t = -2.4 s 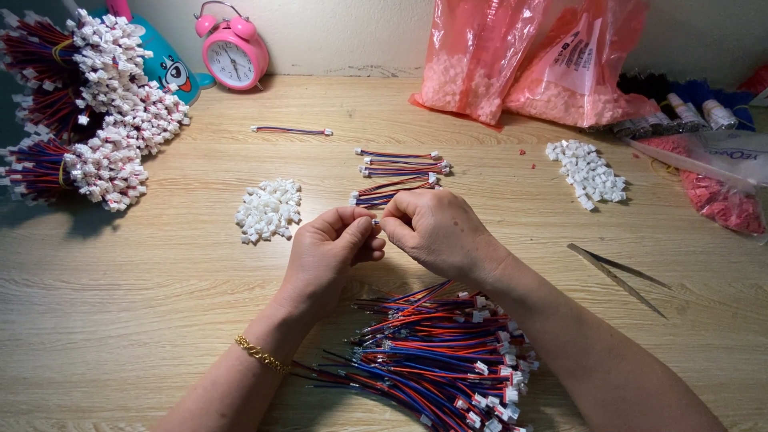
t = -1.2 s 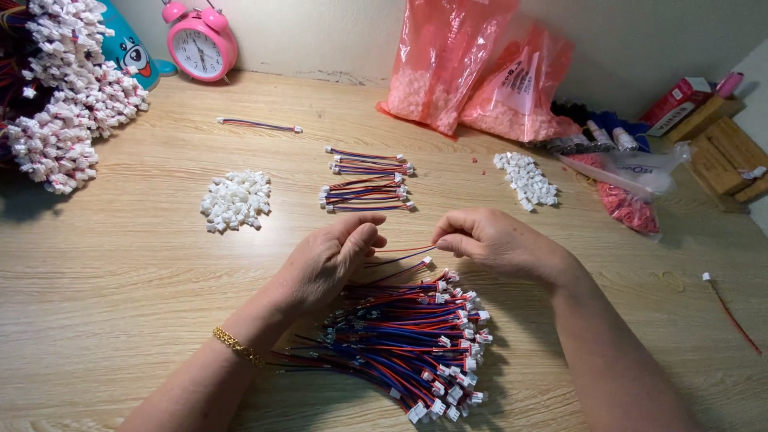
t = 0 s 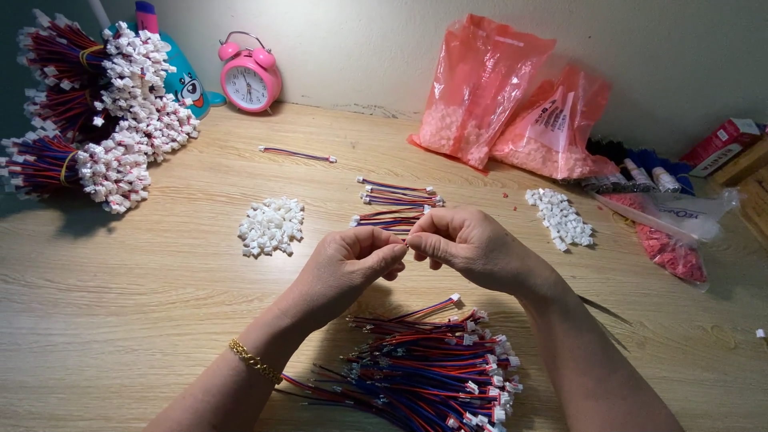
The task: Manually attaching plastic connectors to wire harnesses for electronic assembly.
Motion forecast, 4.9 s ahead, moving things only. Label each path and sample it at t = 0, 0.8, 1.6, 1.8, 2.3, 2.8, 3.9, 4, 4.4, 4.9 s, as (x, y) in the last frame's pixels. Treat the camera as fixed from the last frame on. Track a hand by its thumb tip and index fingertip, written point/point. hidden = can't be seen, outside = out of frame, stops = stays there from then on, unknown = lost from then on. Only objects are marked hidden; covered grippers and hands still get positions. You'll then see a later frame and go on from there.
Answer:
red and blue wire harness: (407, 241) (415, 232) (395, 247) (394, 249) (391, 239) stops
left hand: (405, 250)/(410, 250) (371, 245)/(372, 247) (377, 242)/(380, 242) (384, 249)/(384, 245) (377, 237)/(382, 242) (373, 233)/(381, 242) (374, 235)/(379, 242) (371, 235)/(377, 243) (378, 236)/(382, 235) (380, 242)/(382, 244)
right hand: (406, 240)/(409, 248) (460, 224)/(459, 228) (402, 249)/(403, 260) (398, 251)/(399, 260) (397, 236)/(398, 247) (400, 234)/(399, 244) (394, 238)/(391, 239) (390, 238)/(388, 240) (395, 240)/(394, 242) (398, 241)/(396, 244)

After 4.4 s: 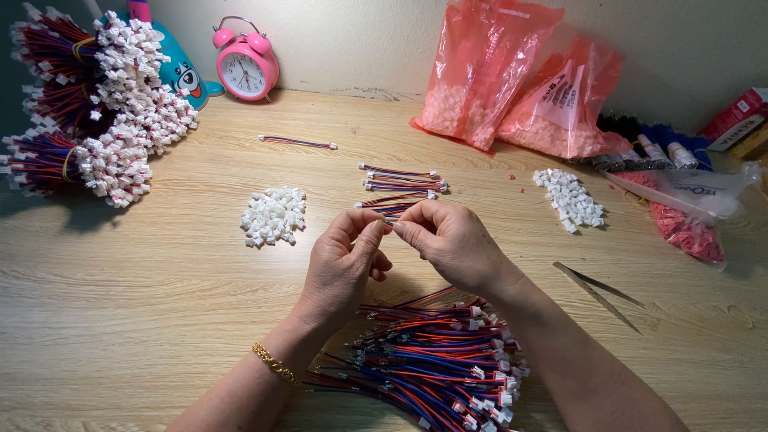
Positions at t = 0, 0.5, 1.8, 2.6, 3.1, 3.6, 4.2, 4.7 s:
left hand: (379, 222)/(383, 221) (382, 228)/(385, 231) (368, 229)/(375, 237) (376, 228)/(382, 231) (376, 225)/(381, 223) (383, 232)/(388, 230) (380, 229)/(383, 233) (284, 242)/(287, 228)

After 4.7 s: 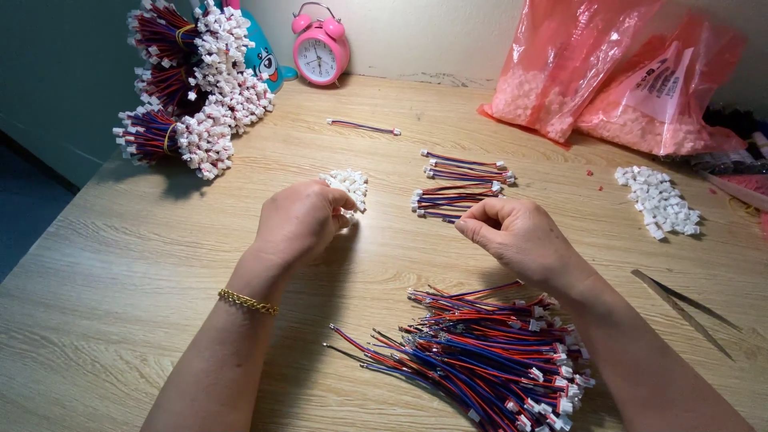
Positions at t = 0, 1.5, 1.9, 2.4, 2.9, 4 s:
left hand: (346, 224)/(349, 211) (431, 215)/(436, 218) (433, 217)/(440, 220) stops

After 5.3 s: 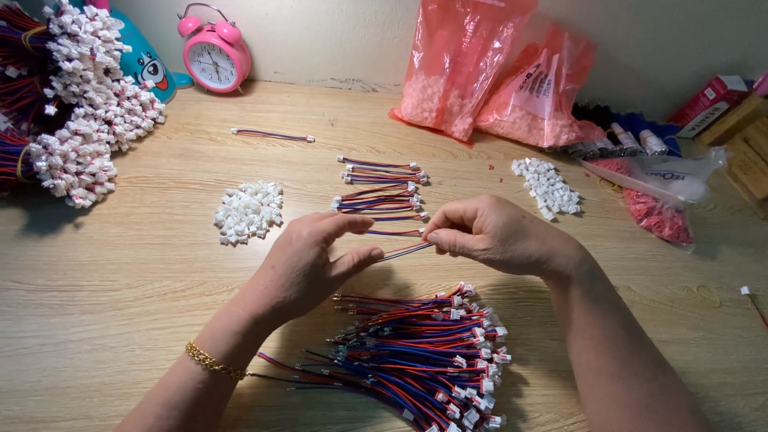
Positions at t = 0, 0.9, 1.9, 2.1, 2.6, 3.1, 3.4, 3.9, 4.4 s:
red and blue wire harness: (406, 251) (391, 224) (370, 235) (371, 233) (371, 231) (372, 233) (373, 235) (370, 230) (370, 228)
left hand: (378, 245)/(373, 222) (350, 232)/(354, 233) (356, 238)/(359, 234) (359, 236)/(361, 234) (357, 235)/(360, 232) (361, 236)/(363, 229) (363, 237)/(366, 230) (359, 230)/(363, 228) (356, 229)/(360, 225)
right hand: (435, 236)/(429, 246) (431, 215)/(434, 229) (380, 237)/(378, 245) (378, 234)/(375, 230) (380, 237)/(375, 235) (380, 234)/(374, 235) (380, 239)/(376, 241) (380, 236)/(375, 242) (384, 229)/(379, 234)

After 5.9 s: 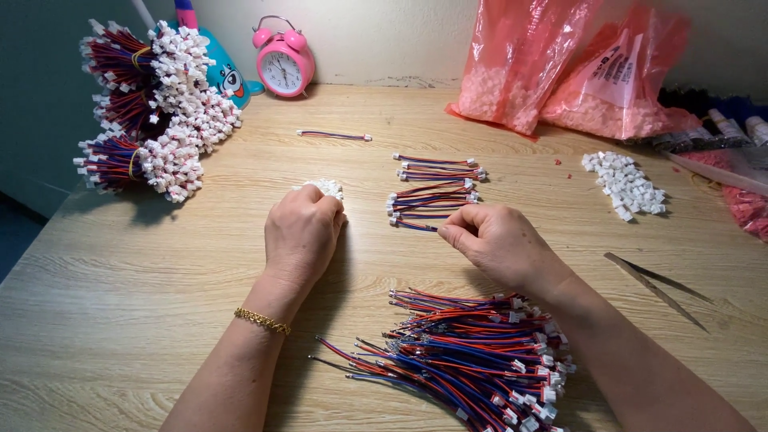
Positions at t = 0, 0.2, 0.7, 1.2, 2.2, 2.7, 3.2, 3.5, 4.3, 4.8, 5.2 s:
small white plastic connector: hidden hidden (409, 227) (418, 231) (418, 232) (420, 234) (422, 236) (422, 238) (423, 239) (421, 230) (423, 233)
left hand: (340, 218)/(334, 213) (372, 218)/(368, 216) (403, 223)/(414, 215) (413, 227)/(420, 223) (412, 230)/(418, 226) (415, 233)/(421, 228) stops
right hand: (448, 231)/(444, 236) (447, 232)/(441, 238) (442, 239)/(439, 242) (440, 243)/(438, 248) (441, 245)/(441, 250) (442, 245)/(442, 249) (442, 241)/(444, 250) (443, 245)/(445, 252) (440, 242)/(442, 251) (436, 241)/(435, 247) (434, 240)/(435, 245)

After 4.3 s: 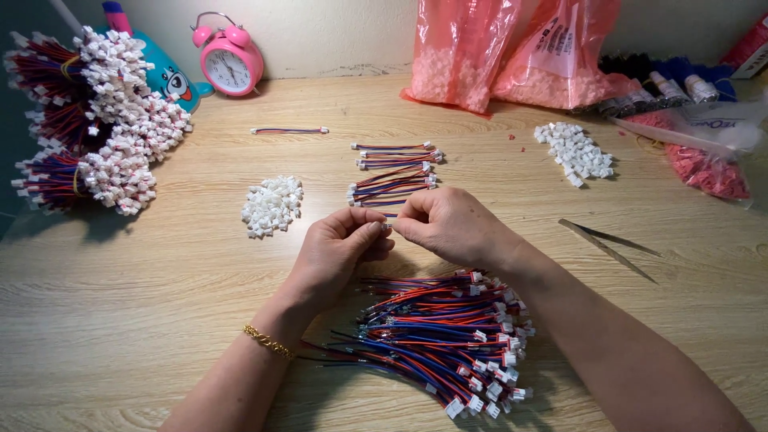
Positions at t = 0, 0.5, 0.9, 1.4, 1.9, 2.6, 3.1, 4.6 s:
red and blue wire harness: (391, 226) (388, 218) (389, 220) (390, 215) (386, 215) (388, 218) (386, 215) (409, 219)
right hand: (398, 226)/(402, 234) (394, 225)/(395, 231) (393, 225)/(396, 230) (396, 222)/(394, 223) (393, 221)/(393, 226) (398, 222)/(398, 231) (391, 218)/(391, 220) (448, 239)/(456, 246)

